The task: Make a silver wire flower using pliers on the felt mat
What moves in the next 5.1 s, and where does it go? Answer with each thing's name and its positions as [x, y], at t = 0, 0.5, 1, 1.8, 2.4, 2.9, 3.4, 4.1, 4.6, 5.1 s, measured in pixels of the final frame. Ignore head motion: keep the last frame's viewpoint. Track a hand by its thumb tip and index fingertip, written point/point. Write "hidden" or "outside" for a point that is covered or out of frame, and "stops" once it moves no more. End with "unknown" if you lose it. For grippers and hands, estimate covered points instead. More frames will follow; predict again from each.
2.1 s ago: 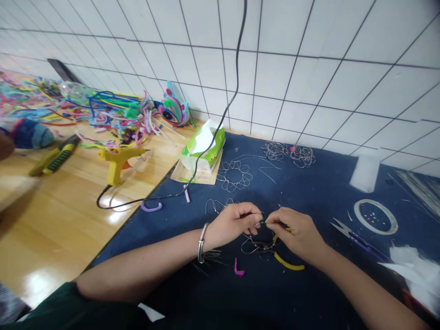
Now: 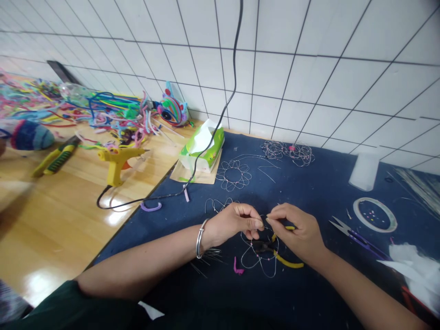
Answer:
silver wire flower: [261, 244] [261, 245] [258, 249] [253, 240] [251, 230] [247, 225] [247, 220] [246, 227] stops
yellow-handled pliers: [274, 247] [274, 247] [274, 247] [274, 247] [274, 247] [271, 241] [279, 208] [278, 216] stops
left hand: [264, 223]/[263, 226] [264, 227]/[262, 225] [262, 230]/[264, 228] [259, 221]/[259, 222] [254, 211]/[254, 215] [251, 204]/[251, 208] [248, 203]/[249, 207] [247, 208]/[250, 215] stops
right hand: [273, 219]/[270, 222] [273, 220]/[272, 223] [270, 221]/[268, 226] [279, 214]/[274, 211] [287, 249]/[275, 231] [278, 244]/[264, 219] [281, 214]/[277, 206] [284, 221]/[279, 209] [281, 222]/[277, 210] [281, 224]/[277, 212]

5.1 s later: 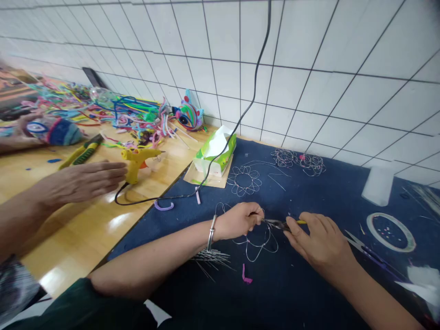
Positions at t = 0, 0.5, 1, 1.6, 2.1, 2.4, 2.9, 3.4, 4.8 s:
silver wire flower: [258, 237] [260, 235] [259, 237] [259, 243] [261, 239] [260, 240] [261, 244] [262, 243] [270, 239]
yellow-handled pliers: [287, 226] [289, 225] [288, 225] [288, 228] [290, 229] [289, 229] [291, 230] [293, 230] [297, 228]
left hand: [260, 217]/[262, 223] [265, 217]/[264, 222] [265, 218]/[264, 223] [262, 225]/[263, 229] [264, 220]/[264, 226] [266, 220]/[265, 226] [268, 223]/[265, 228] [270, 224]/[266, 229] [270, 218]/[267, 223]
right hand: [293, 234]/[289, 221] [294, 234]/[291, 221] [295, 234]/[290, 222] [294, 235]/[290, 222] [296, 237]/[292, 224] [297, 239]/[291, 225] [299, 239]/[292, 227] [300, 239]/[292, 227] [300, 239]/[297, 226]

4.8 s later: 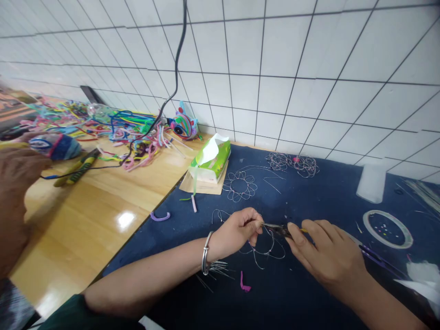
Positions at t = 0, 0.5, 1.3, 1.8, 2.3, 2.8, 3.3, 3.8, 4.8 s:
silver wire flower: [265, 243] [265, 242] [266, 237] [267, 239] [268, 238] [268, 237] [267, 240] [263, 237] [272, 255]
yellow-handled pliers: [287, 230] [288, 230] [289, 231] [289, 232] [289, 231] [290, 230] [291, 232] [297, 219] [296, 221]
left hand: [264, 221]/[262, 227] [264, 221]/[263, 227] [263, 222]/[262, 226] [264, 223]/[263, 227] [264, 222]/[263, 226] [264, 222]/[263, 227] [265, 223]/[264, 227] [262, 217]/[261, 223] [273, 235]/[270, 237]
right hand: [294, 241]/[290, 228] [295, 240]/[293, 227] [295, 240]/[292, 227] [296, 240]/[292, 227] [298, 241]/[294, 227] [297, 240]/[294, 226] [300, 241]/[295, 228] [299, 223]/[297, 213] [286, 237]/[279, 235]

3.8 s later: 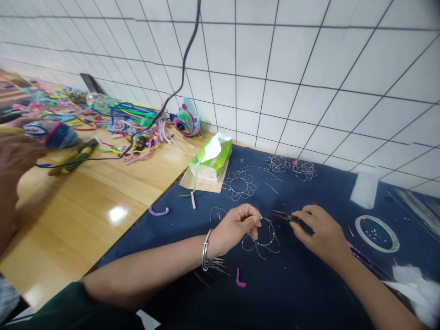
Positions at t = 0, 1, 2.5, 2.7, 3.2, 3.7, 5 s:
silver wire flower: [262, 235] [269, 252] [264, 267] [262, 265] [261, 261] [263, 263] [255, 231]
left hand: [261, 216]/[260, 222] [271, 233]/[268, 235] [275, 252]/[270, 246] [274, 249]/[271, 245] [272, 236]/[268, 237] [273, 242]/[274, 236] [257, 208]/[259, 203]
right hand: [296, 224]/[294, 214] [283, 235]/[276, 234] [276, 245]/[274, 248] [276, 246]/[276, 249] [274, 244]/[274, 247] [277, 239]/[278, 243] [306, 230]/[298, 212]

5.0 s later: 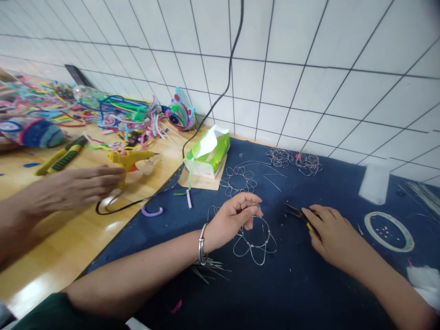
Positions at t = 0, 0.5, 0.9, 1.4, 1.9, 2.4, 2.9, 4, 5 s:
silver wire flower: [256, 235] [256, 238] [254, 241] [254, 241] [254, 242] [254, 242] [255, 245] [257, 245] [260, 242]
yellow-handled pliers: [305, 216] [305, 216] [297, 230] [289, 236] stops
left hand: [257, 208]/[260, 202] [257, 209]/[260, 211] [257, 213]/[260, 215] [256, 220]/[263, 224] [257, 222]/[264, 226] [257, 223]/[265, 226] [258, 225]/[265, 230] [261, 225]/[266, 233] [262, 227]/[268, 231]
right hand: [311, 230]/[302, 210] [307, 222]/[305, 214] [297, 242]/[291, 224] [289, 249]/[287, 233] [289, 249]/[288, 236] [291, 246]/[288, 237] [291, 249]/[290, 240] [294, 248]/[289, 240] [294, 246]/[291, 237]

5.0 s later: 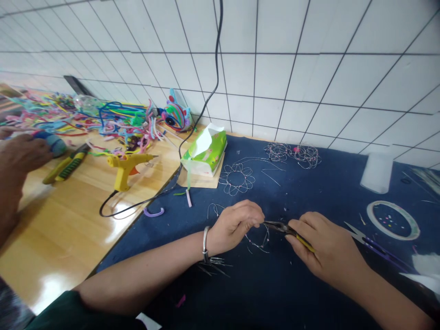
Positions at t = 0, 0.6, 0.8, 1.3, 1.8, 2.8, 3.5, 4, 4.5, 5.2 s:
silver wire flower: [256, 236] [256, 237] [256, 237] [256, 236] [257, 239] [261, 241] [247, 223] [232, 212] [229, 205] [232, 210]
yellow-handled pliers: [290, 231] [290, 231] [290, 231] [290, 231] [289, 230] [284, 239] [293, 226] [265, 217] [258, 215] [270, 215]
left hand: [258, 220]/[265, 224] [257, 221]/[264, 226] [257, 221]/[264, 226] [258, 221]/[263, 227] [258, 221]/[262, 224] [261, 217]/[265, 220] [246, 195]/[247, 199] [237, 186]/[239, 191] [233, 182]/[236, 187] [236, 186]/[239, 190]
right hand: [293, 238]/[290, 230] [294, 238]/[290, 231] [294, 238]/[289, 230] [293, 237]/[290, 231] [292, 237]/[289, 230] [279, 241]/[276, 239] [288, 233]/[287, 223] [262, 221]/[270, 217] [259, 220]/[266, 218] [270, 223]/[275, 213]

